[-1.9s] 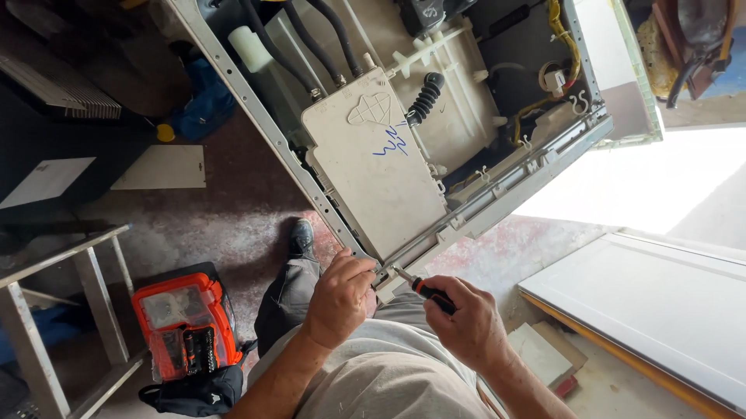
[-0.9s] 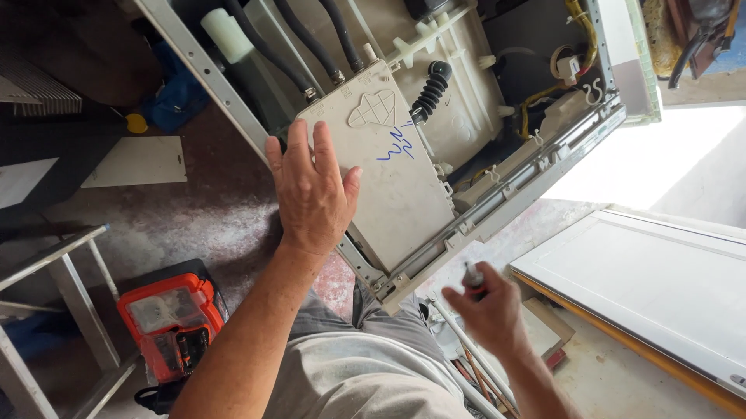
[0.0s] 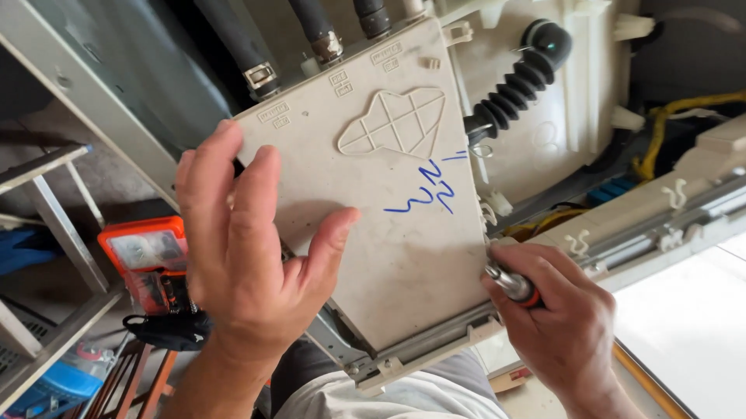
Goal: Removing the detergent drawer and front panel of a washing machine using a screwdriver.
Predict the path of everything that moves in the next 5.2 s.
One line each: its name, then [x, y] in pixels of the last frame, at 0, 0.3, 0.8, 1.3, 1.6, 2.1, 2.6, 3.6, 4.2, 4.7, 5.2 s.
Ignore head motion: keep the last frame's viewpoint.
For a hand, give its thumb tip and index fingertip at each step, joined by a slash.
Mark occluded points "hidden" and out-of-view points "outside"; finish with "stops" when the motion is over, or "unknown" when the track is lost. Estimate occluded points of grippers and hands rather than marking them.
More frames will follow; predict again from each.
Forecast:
black and orange screwdriver: [516, 286] [517, 298] [554, 310] outside outside outside outside outside outside outside outside
left hand: [349, 218]/[271, 160] [344, 214]/[273, 161] [322, 208]/[273, 157] [260, 280]/[243, 187] [275, 260]/[242, 195] [301, 222]/[252, 194] [316, 214]/[259, 197] [340, 410]/[335, 410] [389, 356]/[382, 353] [391, 350]/[379, 341] [389, 343]/[379, 330]
right hand: [489, 274]/[498, 253] [480, 277]/[489, 258] [505, 284]/[523, 261] outside outside outside outside outside outside outside outside

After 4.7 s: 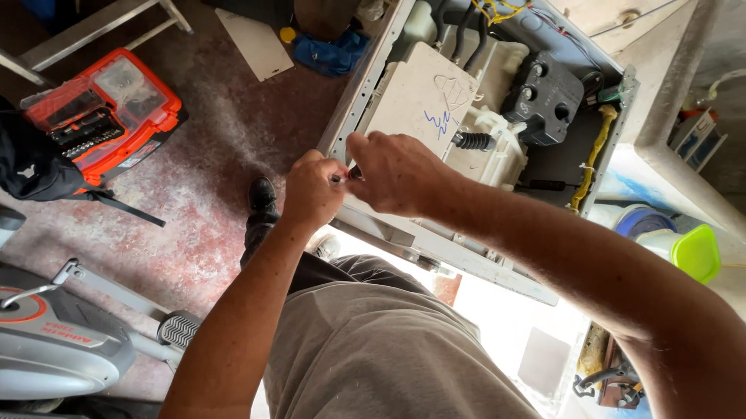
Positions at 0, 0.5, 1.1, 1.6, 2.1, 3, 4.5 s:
black and orange screwdriver: [353, 173] [360, 171] hidden hidden hidden hidden [451, 166]
left hand: [348, 185]/[346, 175] [347, 184]/[349, 174] [345, 178]/[341, 184] [338, 178]/[335, 186] [338, 178]/[335, 191] [337, 183]/[331, 188] [348, 175]/[343, 179]
right hand: [345, 179]/[356, 167] [358, 170]/[359, 160] [345, 174]/[353, 161] [359, 174]/[355, 159] [360, 168]/[357, 161] [351, 174]/[349, 159] [438, 161]/[445, 161]

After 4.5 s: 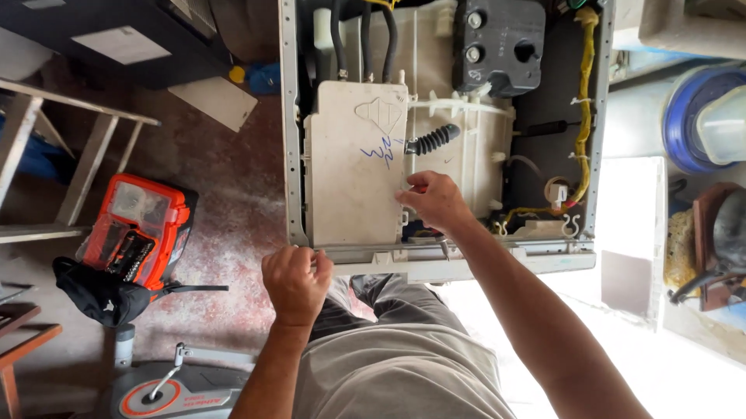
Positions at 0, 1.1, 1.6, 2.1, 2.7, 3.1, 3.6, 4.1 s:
black and orange screwdriver: [417, 190] [434, 212] [408, 202] [407, 197] [406, 191] [405, 196] [407, 197] [476, 179]
left hand: [316, 256]/[311, 265] [315, 209]/[309, 196] [322, 210]/[311, 196] [323, 210]/[314, 195] [287, 224]/[279, 199] [286, 245]/[285, 228] [288, 250]/[287, 234] [297, 264]/[278, 242]
right hand: [399, 195]/[411, 183] [392, 210]/[396, 202] [392, 204]/[393, 210] [391, 196]/[398, 210] [385, 191]/[410, 202] [387, 188]/[386, 199] [385, 195]/[400, 205] [478, 158]/[468, 141]

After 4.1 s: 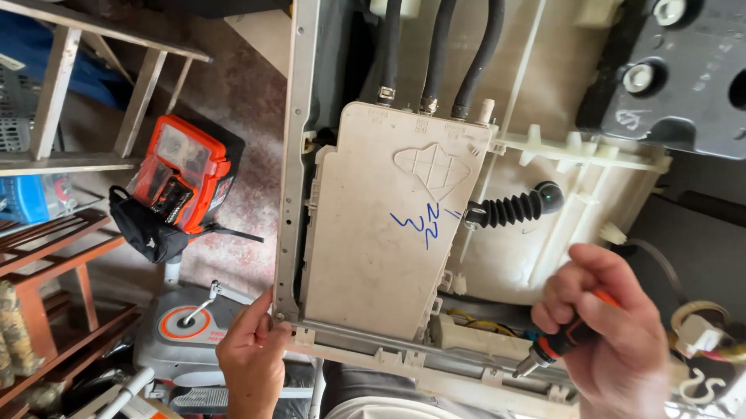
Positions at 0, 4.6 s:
left hand: [285, 326]/[270, 289] [403, 332]/[378, 316]

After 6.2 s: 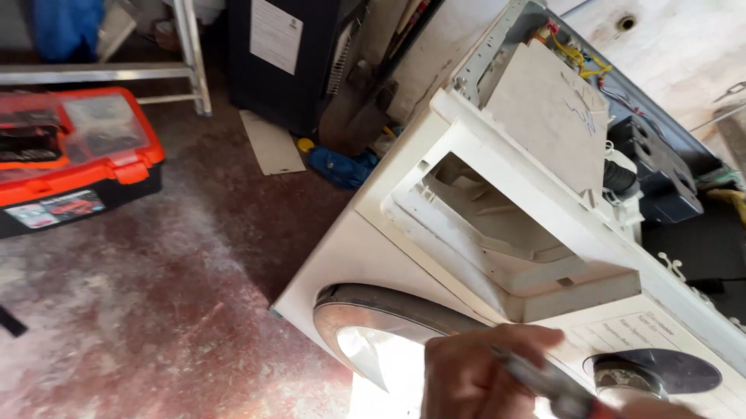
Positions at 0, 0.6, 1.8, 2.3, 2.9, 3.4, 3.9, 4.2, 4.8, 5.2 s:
black and orange screwdriver: [565, 393] [382, 237] [365, 198] [363, 197] [382, 207] [383, 220] [372, 219] [368, 222] [366, 222] [373, 220]
left hand: [536, 358]/[534, 348] [367, 253]/[342, 227] [373, 216]/[352, 206] [354, 221]/[358, 206] [359, 228]/[332, 209] [368, 243]/[332, 267] [327, 243]/[322, 249] [328, 247]/[320, 250] [334, 246]/[320, 251] [381, 233]/[327, 244]
right hand: outside/[591, 367] [397, 285]/[348, 254] unknown

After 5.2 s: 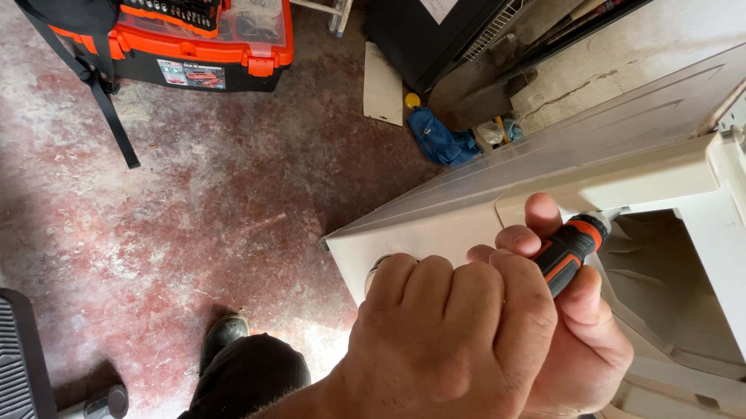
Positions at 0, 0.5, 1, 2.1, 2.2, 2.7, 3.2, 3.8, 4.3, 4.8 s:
black and orange screwdriver: [564, 255] [596, 258] [557, 256] [567, 259] [593, 260] [572, 249] [568, 252] [556, 250] [542, 249] [550, 252]
left hand: [583, 281]/[502, 257] [609, 279]/[535, 287] [576, 295]/[499, 290] [570, 304]/[503, 265] [628, 333]/[534, 256] [577, 294]/[508, 274] [601, 311]/[520, 269] [571, 296]/[487, 265] [551, 288]/[495, 264] [554, 291]/[496, 257]
right hand: [588, 278]/[543, 215] [601, 281]/[559, 209] [599, 266]/[534, 229] [606, 252]/[551, 245] [627, 252]/[560, 247] [616, 263]/[569, 194] [578, 256]/[539, 217] [605, 260]/[541, 203] [591, 248]/[537, 217] [602, 247]/[559, 216]

